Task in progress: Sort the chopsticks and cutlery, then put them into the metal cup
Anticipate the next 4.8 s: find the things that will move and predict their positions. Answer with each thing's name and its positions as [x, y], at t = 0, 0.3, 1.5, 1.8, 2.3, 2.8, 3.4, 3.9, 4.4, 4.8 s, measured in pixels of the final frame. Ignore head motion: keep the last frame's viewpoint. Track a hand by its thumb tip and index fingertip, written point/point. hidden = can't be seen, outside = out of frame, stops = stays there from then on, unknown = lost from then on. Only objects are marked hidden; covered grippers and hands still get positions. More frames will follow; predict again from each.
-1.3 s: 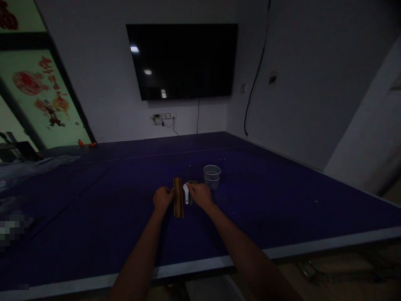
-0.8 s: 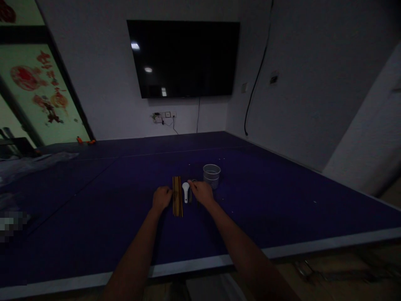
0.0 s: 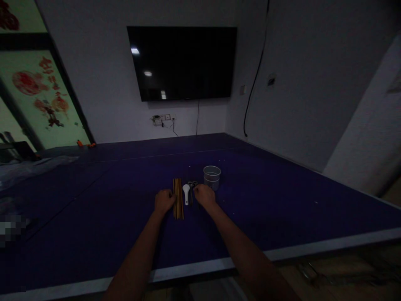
light wooden chopsticks bunch: [175, 198] [175, 198] [175, 198] [175, 198] [174, 199] [174, 199] [172, 198] [171, 197] [170, 194] [190, 179]
left hand: [174, 196]/[172, 199] [174, 196]/[172, 198] [176, 196]/[173, 200] [176, 195]/[172, 200] [176, 195]/[172, 200] [175, 195]/[172, 200] [174, 194]/[169, 197] [173, 197]/[170, 198] [173, 194]/[169, 196] [187, 191]/[185, 191]
right hand: [196, 191]/[194, 191] [195, 190]/[194, 191] [189, 194]/[191, 192] [185, 197]/[191, 197] [187, 197]/[191, 196] [187, 196]/[191, 194] [188, 192]/[189, 189] [188, 191]/[189, 190] [187, 190]/[188, 188] [187, 179]/[184, 187]

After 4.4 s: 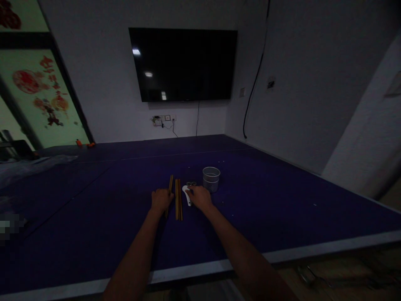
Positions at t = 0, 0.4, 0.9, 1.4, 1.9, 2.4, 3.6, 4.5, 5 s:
light wooden chopsticks bunch: [169, 195] [189, 180] [236, 167] [224, 167] stops
light wooden chopsticks bunch: [177, 199] [177, 199] [177, 199] [177, 199] [177, 199] [177, 199] [173, 200] [171, 197] [189, 179]
left hand: [171, 194]/[168, 197] [186, 192]/[184, 191] [179, 187]/[178, 183] [178, 187]/[178, 183] [177, 187]/[177, 185] [178, 193]/[174, 198] [176, 196]/[171, 199] [173, 198]/[170, 199] [185, 192]/[183, 193]
right hand: [186, 191]/[187, 189] [186, 179]/[183, 188] [234, 166]/[229, 166] [219, 167]/[218, 173] [218, 169]/[221, 168] [189, 185]/[187, 185] [185, 193]/[185, 195] [185, 193]/[185, 196] [186, 181]/[182, 184]

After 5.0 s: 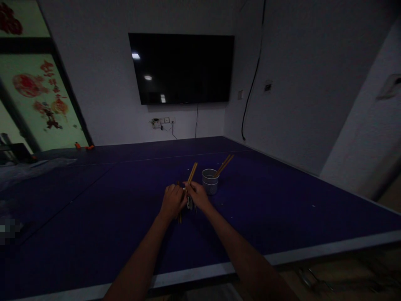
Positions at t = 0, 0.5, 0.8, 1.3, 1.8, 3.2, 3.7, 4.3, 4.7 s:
light wooden chopsticks bunch: [189, 181] [230, 169] [222, 166] [219, 165] [216, 165] stops
dark brown chopsticks bunch: [180, 215] [180, 215] [180, 215] [180, 215] [180, 215] [178, 201] [178, 202] [174, 200] [177, 190]
left hand: [185, 194]/[183, 195] [181, 190]/[180, 188] [180, 190]/[179, 188] [179, 190]/[178, 188] [178, 190]/[178, 189] [180, 201]/[176, 203] [181, 202]/[177, 205] [177, 202]/[172, 202] [179, 194]/[175, 195]
right hand: [185, 183]/[181, 186] [226, 169]/[223, 169] [217, 171]/[217, 176] [219, 171]/[224, 169] [218, 174]/[216, 171] [226, 172]/[225, 167] [184, 189]/[186, 195] [186, 188]/[189, 194] [187, 186]/[185, 187]

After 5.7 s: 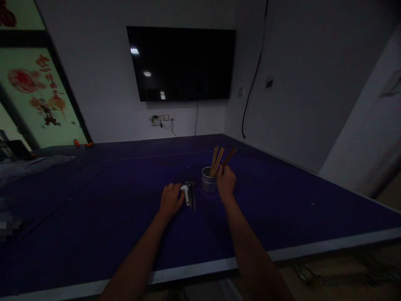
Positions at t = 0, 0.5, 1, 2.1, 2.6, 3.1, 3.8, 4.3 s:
light wooden chopsticks bunch: [217, 163] [217, 163] [216, 162] [208, 160] stops
light wooden chopsticks bunch: [214, 162] [214, 162] [213, 161] [205, 161] stops
dark brown chopsticks bunch: [224, 163] [221, 164] [222, 163] [216, 159] stops
white soup spoon: [186, 194] [186, 194] [186, 194] [186, 193] [185, 192] [183, 192] [181, 178] [181, 181]
left hand: [183, 191]/[183, 188] [183, 192]/[182, 189] [183, 192]/[183, 192] [186, 196]/[184, 200] [187, 194]/[182, 199] [186, 196]/[180, 198] [181, 187]/[183, 192] [178, 188]/[183, 191]
right hand: [221, 166]/[219, 171] [217, 169]/[216, 172] [215, 171]/[218, 170] [217, 171]/[215, 167] [212, 174]/[207, 169] [190, 195]/[187, 197] [186, 196]/[177, 181] [184, 195]/[175, 184]

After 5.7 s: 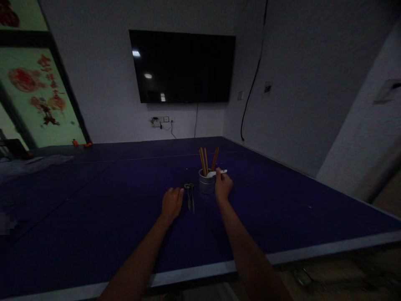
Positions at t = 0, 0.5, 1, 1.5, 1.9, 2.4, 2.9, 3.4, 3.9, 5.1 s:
white soup spoon: [216, 173] [214, 173] [213, 173] [212, 173] [210, 173] [205, 174] [205, 174] [205, 174] [205, 174] hidden
small metal spoon: [189, 194] [189, 194] [189, 194] [189, 194] [189, 194] [189, 194] [188, 195] [184, 193] [184, 192] [213, 174]
left hand: [182, 190]/[182, 196] [182, 190]/[181, 196] [182, 191]/[181, 197] [182, 191]/[181, 197] [185, 194]/[182, 199] [187, 198]/[186, 200] [188, 202]/[190, 202] [182, 200]/[180, 202] [182, 200]/[179, 204] [186, 194]/[186, 194]
right hand: [218, 169]/[214, 172] [218, 169]/[213, 169] [214, 169]/[213, 174] [211, 171]/[212, 174] [212, 170]/[213, 170] [216, 171]/[213, 169] [189, 185]/[190, 189] [190, 196]/[190, 195] [190, 198]/[192, 197] [215, 172]/[212, 170]

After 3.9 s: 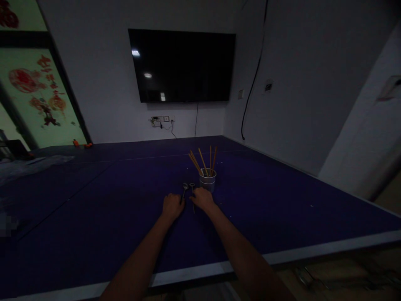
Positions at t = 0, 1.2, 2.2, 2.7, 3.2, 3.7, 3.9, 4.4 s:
small metal spoon: [184, 192] [214, 173] [211, 173] hidden hidden hidden hidden hidden
left hand: [183, 200]/[180, 204] [186, 194]/[187, 194] [187, 194]/[187, 197] [188, 194]/[187, 198] [190, 199]/[192, 200] [186, 205]/[194, 207] [186, 204]/[191, 207] [185, 202]/[190, 205]
right hand: [191, 198]/[193, 197] [215, 172]/[213, 169] [213, 171]/[213, 176] [210, 172]/[210, 176] [214, 169]/[219, 166] [189, 192]/[192, 194] [190, 195]/[194, 195] [194, 195]/[194, 196]

